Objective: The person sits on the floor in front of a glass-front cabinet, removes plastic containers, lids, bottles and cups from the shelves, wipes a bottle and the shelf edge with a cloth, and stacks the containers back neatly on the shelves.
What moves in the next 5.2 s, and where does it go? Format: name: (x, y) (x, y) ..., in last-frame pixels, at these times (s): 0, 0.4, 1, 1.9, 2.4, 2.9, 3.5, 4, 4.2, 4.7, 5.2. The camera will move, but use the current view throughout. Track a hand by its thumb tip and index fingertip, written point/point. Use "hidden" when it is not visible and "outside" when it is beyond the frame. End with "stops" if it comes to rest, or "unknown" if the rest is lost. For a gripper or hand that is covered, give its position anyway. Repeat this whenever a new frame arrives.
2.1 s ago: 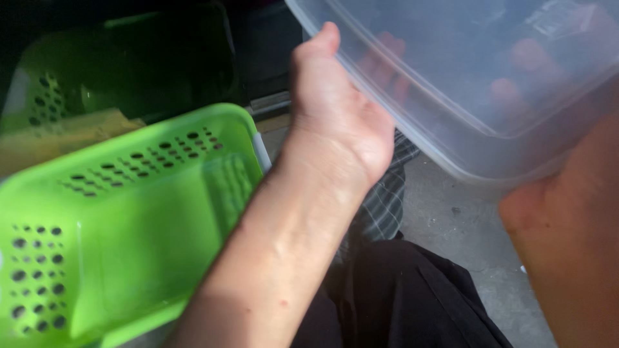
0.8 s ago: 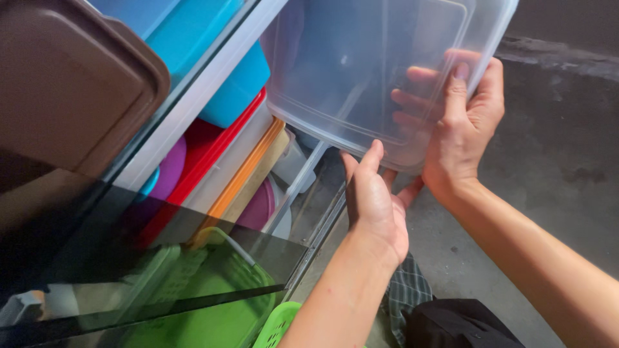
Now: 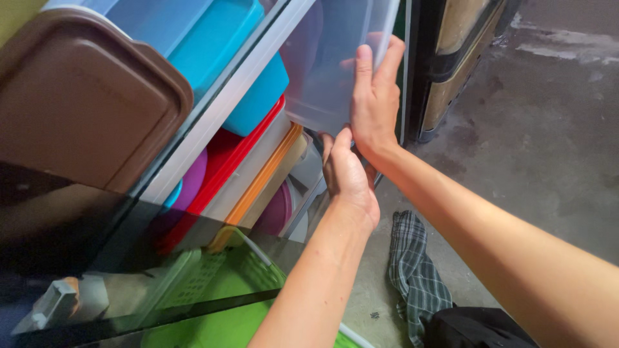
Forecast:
clear plastic lid: (334, 58) (347, 41) (334, 42) (288, 75) hidden hidden hidden hidden hidden hidden hidden
left hand: (345, 126)/(332, 115) (312, 116)/(336, 95) (304, 119)/(333, 97) (275, 133)/(292, 116) (284, 168)/(293, 153) (295, 209)/(295, 181) outside outside outside outside unknown
right hand: (369, 49)/(380, 37) (352, 84)/(392, 58) (333, 74)/(363, 58) (292, 37)/(284, 44) (348, 102)/(332, 93) (358, 193)/(346, 165) outside outside outside unknown

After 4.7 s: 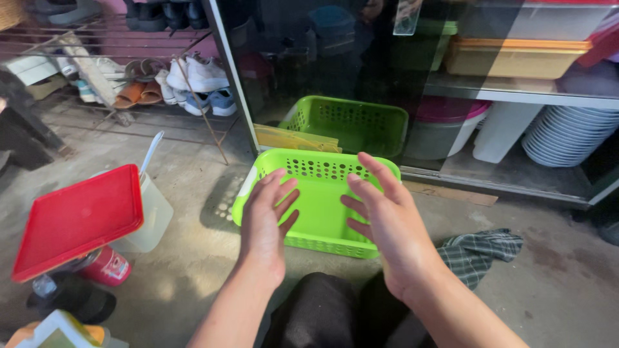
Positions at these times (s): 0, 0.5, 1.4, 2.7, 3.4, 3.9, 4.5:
stack of red and orange square lids: (80, 219) (80, 219) (80, 219) (93, 182) (286, 107) (376, 101) (388, 105)
left hand: (276, 180)/(283, 171) (119, 218)/(135, 208) (67, 241)/(79, 248) (81, 213)/(70, 210) (237, 159)/(236, 139) (294, 76)/(306, 67) (301, 94)/(314, 97)
right hand: (352, 174)/(359, 156) (178, 192)/(198, 172) (110, 209)/(122, 205) (136, 195)/(135, 193) (357, 118)/(370, 98) (467, 98)/(466, 76) (489, 99)/(477, 91)

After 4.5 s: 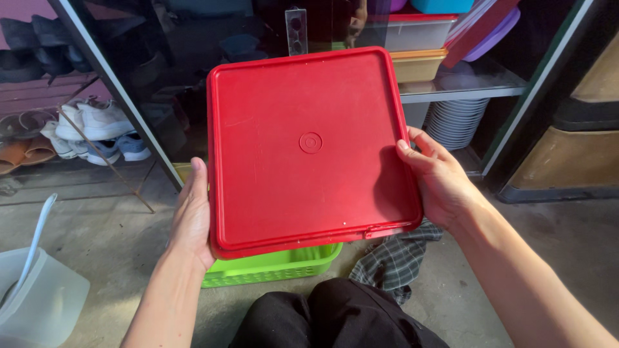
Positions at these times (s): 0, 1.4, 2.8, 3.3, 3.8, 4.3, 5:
stack of red and orange square lids: (310, 147) (315, 165) (441, 54) outside outside outside outside
left hand: (205, 167)/(224, 162) (209, 167)/(237, 164) (348, 45)/(367, 33) outside outside outside outside
right hand: (401, 142)/(389, 132) (399, 162)/(387, 143) (603, 38)/(549, 54) outside outside outside outside

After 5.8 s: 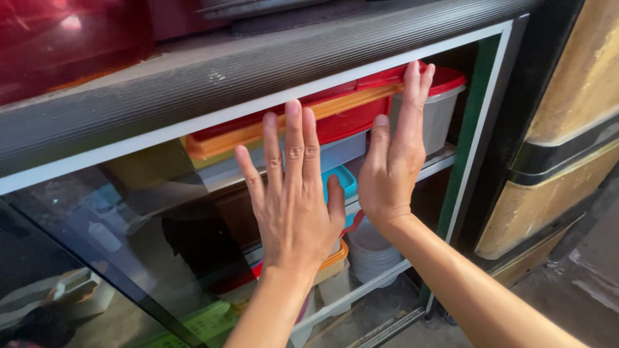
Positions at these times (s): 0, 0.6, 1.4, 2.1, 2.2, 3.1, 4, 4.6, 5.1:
stack of red and orange square lids: (309, 111) (299, 119) hidden hidden hidden hidden hidden hidden hidden
left hand: (334, 183)/(302, 111) (323, 188)/(287, 123) (260, 195)/(223, 136) (297, 219)/(282, 159) (308, 250)/(295, 187) outside unknown
right hand: (388, 116)/(417, 73) (386, 87)/(356, 83) (248, 101)/(244, 100) (312, 187)/(327, 146) (318, 207)/(335, 165) outside unknown

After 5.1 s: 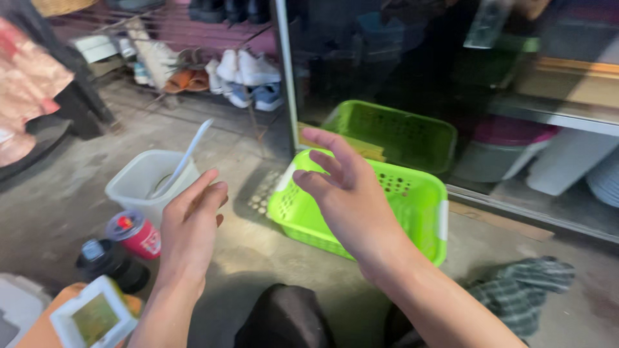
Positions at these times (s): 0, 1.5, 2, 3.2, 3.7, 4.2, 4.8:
black travel mug: (114, 266) (114, 266) (107, 269) (111, 171) (302, 210) (575, 241) outside
pink tumbler with red figure on lid: (136, 236) (136, 236) (127, 246) (220, 187) (410, 213) outside outside
left hand: (219, 188)/(216, 173) (118, 267)/(63, 263) (124, 272)/(77, 258) (96, 179)/(50, 134) (269, 138)/(311, 150) (611, 139)/outside outside
right hand: (300, 176)/(305, 133) (119, 238)/(105, 219) (139, 257)/(113, 232) (202, 143)/(202, 118) (488, 98)/(396, 130) outside outside

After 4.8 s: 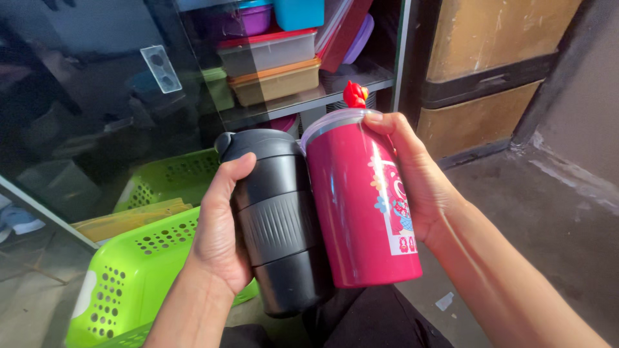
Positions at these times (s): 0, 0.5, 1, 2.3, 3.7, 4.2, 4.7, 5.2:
black travel mug: (276, 222) (325, 133) (321, 129) (313, 132) (312, 124) stops
pink tumbler with red figure on lid: (363, 201) (373, 143) (357, 136) (339, 142) (347, 140) stops
left hand: (248, 156)/(286, 168) (310, 118)/(325, 127) (319, 124)/(320, 131) (322, 140)/(300, 128) (315, 142)/(286, 137) (271, 180)/(241, 178) (197, 257)/(176, 255) outside
right hand: (372, 115)/(337, 140) (375, 91)/(357, 113) (359, 103)/(350, 116) (334, 136)/(342, 128) (332, 137)/(347, 114) (308, 156)/(322, 130) (256, 213)/(263, 181) (143, 332)/(153, 286)

